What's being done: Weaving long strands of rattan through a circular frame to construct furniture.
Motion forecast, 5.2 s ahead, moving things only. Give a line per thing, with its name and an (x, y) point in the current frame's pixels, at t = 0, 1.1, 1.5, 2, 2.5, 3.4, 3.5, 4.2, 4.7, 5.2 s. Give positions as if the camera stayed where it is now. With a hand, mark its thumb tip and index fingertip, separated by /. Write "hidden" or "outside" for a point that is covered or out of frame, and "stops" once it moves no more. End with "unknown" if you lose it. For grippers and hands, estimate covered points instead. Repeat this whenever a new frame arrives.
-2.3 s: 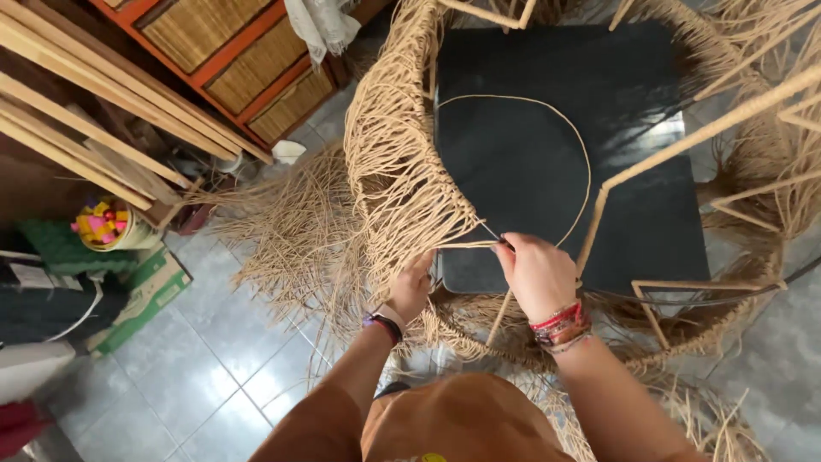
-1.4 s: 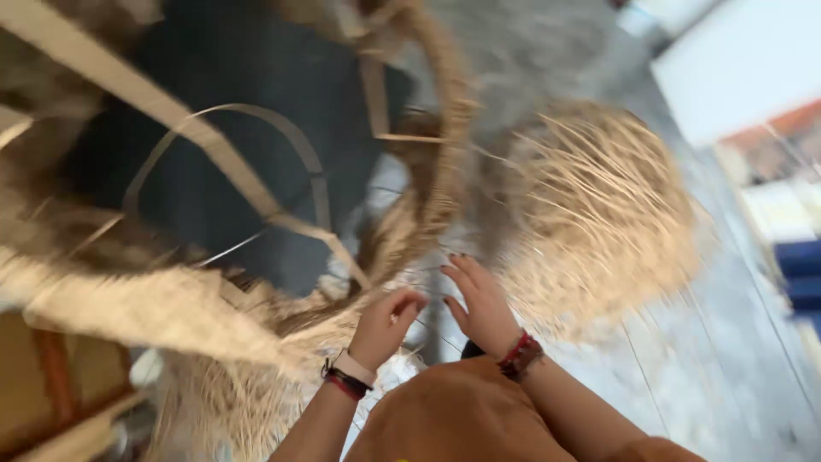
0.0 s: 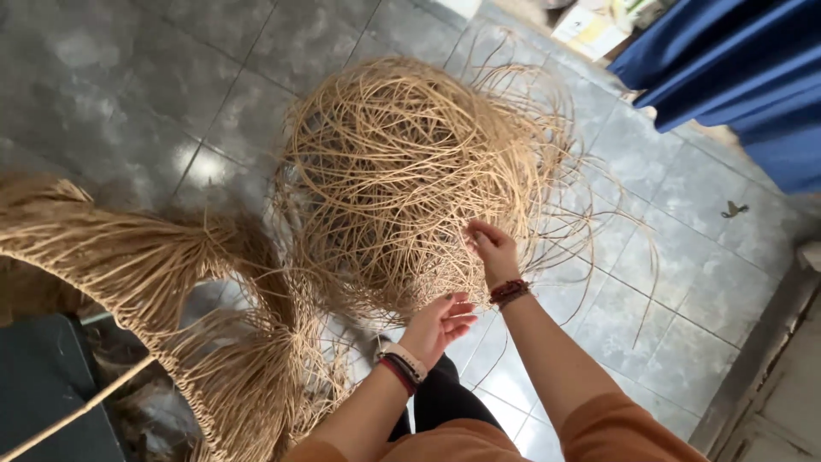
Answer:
long thin rattan strands: (470, 236) (467, 351) outside outside outside outside (516, 440) (489, 398) (519, 337) (600, 366)
left hand: (450, 292)/(464, 291) (452, 301)/(467, 313) outside (516, 439)/(535, 452) (490, 408)/(507, 413) outside outside (470, 457)/(489, 435) (483, 297)/(506, 265) (401, 195)/(400, 189)
right hand: (473, 233)/(471, 219) (491, 349)/(489, 334) (545, 385)/(517, 373) outside outside (525, 374)/(493, 354) (520, 358)/(495, 341) (493, 324)/(472, 319) (523, 349)/(503, 341) (621, 404)/(601, 406)

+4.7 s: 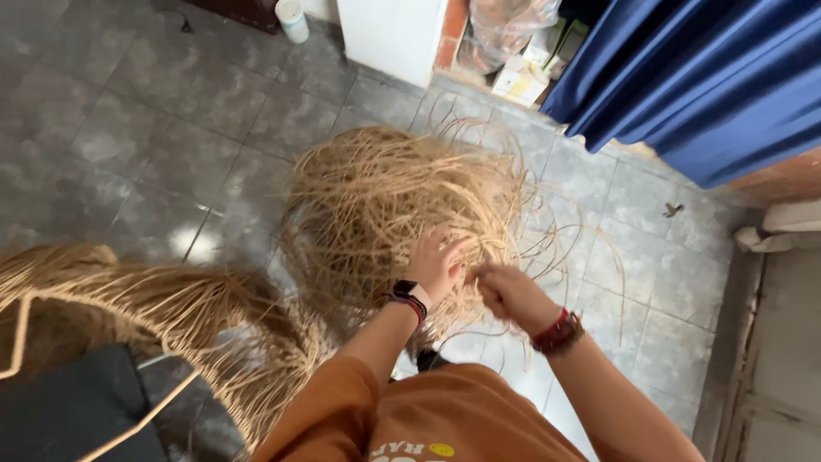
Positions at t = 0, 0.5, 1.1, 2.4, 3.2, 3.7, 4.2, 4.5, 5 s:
long thin rattan strands: (480, 272) (532, 276) (508, 277) (470, 294) (492, 289) (486, 238) (498, 272) (494, 249) (484, 251)
left hand: (456, 265)/(466, 233) (387, 207)/(386, 202) (395, 195)/(390, 189) (437, 185)/(441, 186) (444, 210)/(455, 218) (456, 250)/(461, 204) (429, 202)/(429, 187) (450, 234)/(455, 223) (472, 233)/(478, 231)
right hand: (483, 279)/(469, 277) (549, 296)/(537, 301) (515, 298)/(498, 293) (475, 316)/(466, 335) (480, 305)/(463, 314) (473, 238)/(462, 235) (498, 292)/(478, 278) (500, 258)/(474, 238) (495, 276)/(466, 269)

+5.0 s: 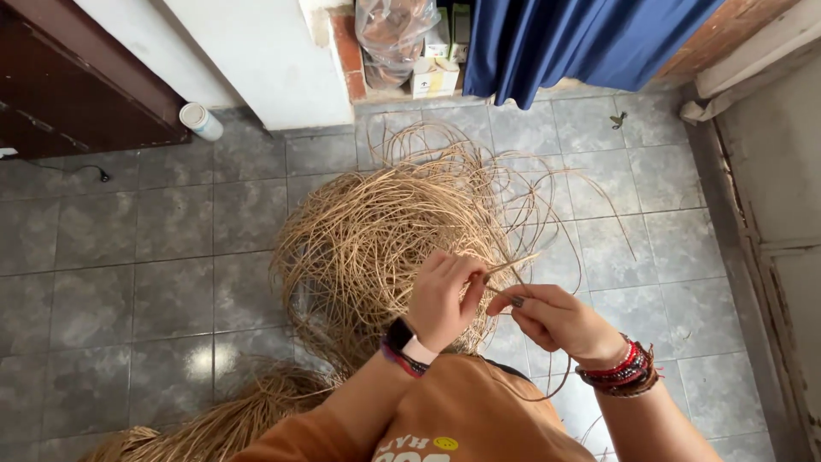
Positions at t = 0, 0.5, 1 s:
long thin rattan strands: (498, 285) (520, 287) (538, 275)
left hand: (479, 273)/(483, 269) (469, 272)/(482, 228) (474, 278)/(470, 289)
right hand: (519, 305)/(491, 309) (537, 300)/(512, 307) (581, 300)/(564, 270)

